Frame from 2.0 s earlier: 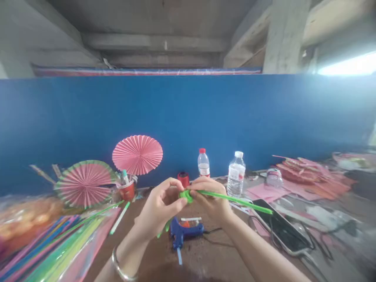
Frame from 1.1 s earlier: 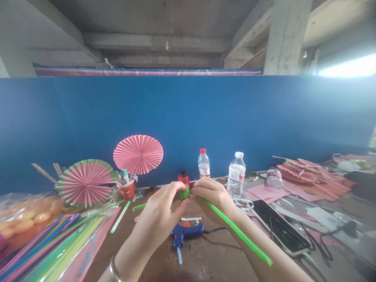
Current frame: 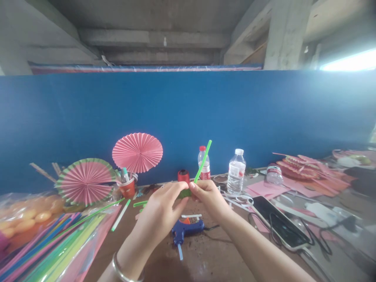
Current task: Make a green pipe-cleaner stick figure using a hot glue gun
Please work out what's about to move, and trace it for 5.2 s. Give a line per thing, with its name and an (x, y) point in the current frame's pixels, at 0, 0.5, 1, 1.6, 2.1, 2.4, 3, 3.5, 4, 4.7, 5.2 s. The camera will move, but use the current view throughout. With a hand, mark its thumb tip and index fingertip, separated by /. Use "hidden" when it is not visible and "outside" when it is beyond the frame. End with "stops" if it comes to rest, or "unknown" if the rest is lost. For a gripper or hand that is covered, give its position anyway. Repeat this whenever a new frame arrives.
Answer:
green pipe-cleaner figure: (185, 193) (188, 194) (184, 193) (146, 236) (147, 231) (150, 232) (147, 233) (149, 234) (147, 233) (151, 236) (139, 231)
black-handled scissors: hidden hidden hidden hidden (209, 194) (209, 194) (205, 203) (218, 202) (224, 187) (198, 205) (168, 226)
left hand: (183, 198)/(190, 190) (184, 199)/(189, 193) (182, 193)/(183, 191) (147, 230)/(147, 234) (146, 227)/(146, 230) (148, 229)/(149, 231) (148, 229)/(148, 230) (148, 230)/(148, 231) (146, 231)/(147, 229) (150, 236)/(152, 232) (141, 234)/(142, 229)
right hand: (189, 183)/(195, 201) (195, 184)/(202, 201) (192, 189)/(190, 191) (191, 189)/(192, 192) (212, 195)/(215, 196) (210, 193)/(212, 192) (213, 203)/(210, 207) (221, 202)/(225, 203) (225, 189)/(223, 185) (221, 180)/(214, 174) (174, 236)/(181, 226)

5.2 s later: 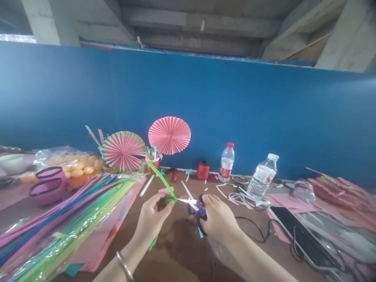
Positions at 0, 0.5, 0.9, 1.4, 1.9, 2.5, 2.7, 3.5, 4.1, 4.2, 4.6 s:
green pipe-cleaner figure: (172, 200) (177, 205) (176, 206) (176, 207) (178, 210) (178, 209) (178, 207) (183, 214) (184, 217) (186, 217) (187, 216)
black-handled scissors: (193, 204) (191, 214) (192, 217) (193, 219) (194, 222) (194, 221) (203, 214) (231, 197) stops
short green pipe-cleaner piece: hidden hidden hidden hidden hidden hidden (190, 200) (228, 186) stops
left hand: (173, 202)/(173, 199) (177, 209)/(180, 205) (178, 209)/(178, 207) (178, 209)/(179, 206) (180, 212)/(181, 211) (180, 210)/(181, 209) (179, 209)/(179, 206) (181, 216)/(179, 212) (182, 222)/(186, 217) stops
right hand: (198, 214)/(204, 207) (190, 224)/(200, 222) (190, 224)/(199, 229) (186, 233)/(201, 237) (187, 235)/(207, 236) (187, 235)/(206, 236) (193, 216)/(201, 220) (196, 211)/(193, 211) (189, 218)/(194, 215) stops

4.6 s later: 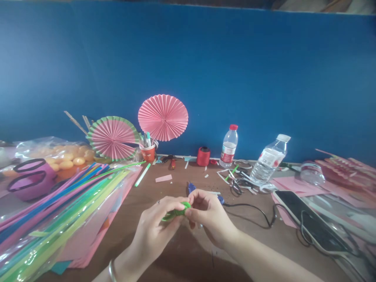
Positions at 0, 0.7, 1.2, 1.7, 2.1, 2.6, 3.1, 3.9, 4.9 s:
left hand: (178, 216)/(184, 211) (178, 215)/(181, 202) (185, 217)/(183, 208) (182, 213)/(185, 207) (179, 210)/(181, 207) (181, 215)/(186, 206) (181, 215)/(186, 208) (183, 218)/(188, 210) (183, 220)/(178, 205)
right hand: (184, 213)/(190, 206) (189, 209)/(186, 205) (192, 209)/(188, 210) (192, 210)/(188, 212) (189, 212)/(187, 210) (190, 207)/(188, 206) (188, 209)/(186, 207) (192, 212)/(190, 217) (187, 215)/(184, 206)

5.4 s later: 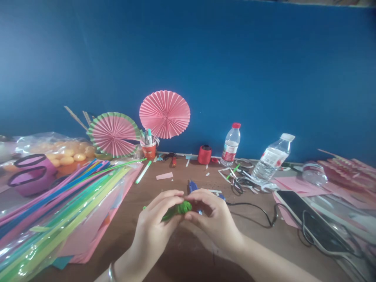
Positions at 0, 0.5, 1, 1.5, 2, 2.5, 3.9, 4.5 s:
green pipe-cleaner figure: (183, 208) (184, 208) (184, 209) (187, 211) (182, 207) (186, 220) stops
left hand: (180, 211)/(183, 205) (178, 211)/(183, 205) (178, 212)/(184, 208) (178, 216)/(188, 210) (185, 210)/(179, 202) (185, 220)/(184, 213) (187, 219)/(179, 215) (189, 219)/(184, 214)
right hand: (186, 216)/(184, 201) (184, 218)/(185, 201) (184, 216)/(188, 207) (184, 215)/(191, 214) (193, 207)/(189, 202) (192, 232)/(183, 212) (195, 218)/(189, 212) (193, 218)/(187, 215)

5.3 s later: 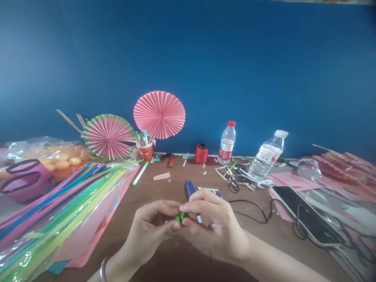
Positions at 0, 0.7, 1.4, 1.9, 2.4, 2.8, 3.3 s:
green pipe-cleaner figure: (181, 217) (182, 210) (181, 204) (167, 192) stops
blue hot glue gun: (193, 190) (193, 190) (193, 190) (196, 197) (215, 179) (213, 179) (211, 179)
left hand: (181, 225)/(177, 218) (182, 218)/(180, 210) (180, 209)/(177, 204) (167, 193)/(164, 190) (168, 193)/(164, 190) stops
right hand: (188, 222)/(182, 211) (192, 209)/(185, 206) (199, 196)/(192, 192) (210, 203)/(200, 194) (220, 185)/(212, 186) (217, 200)/(212, 187) (214, 199)/(211, 189)

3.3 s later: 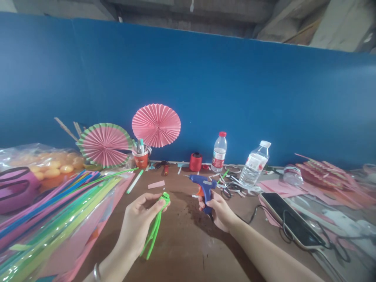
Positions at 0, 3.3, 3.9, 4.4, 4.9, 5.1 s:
blue hot glue gun: (204, 186) hidden (205, 218) stops
left hand: (165, 201)/(161, 198) (168, 208)/(165, 204) stops

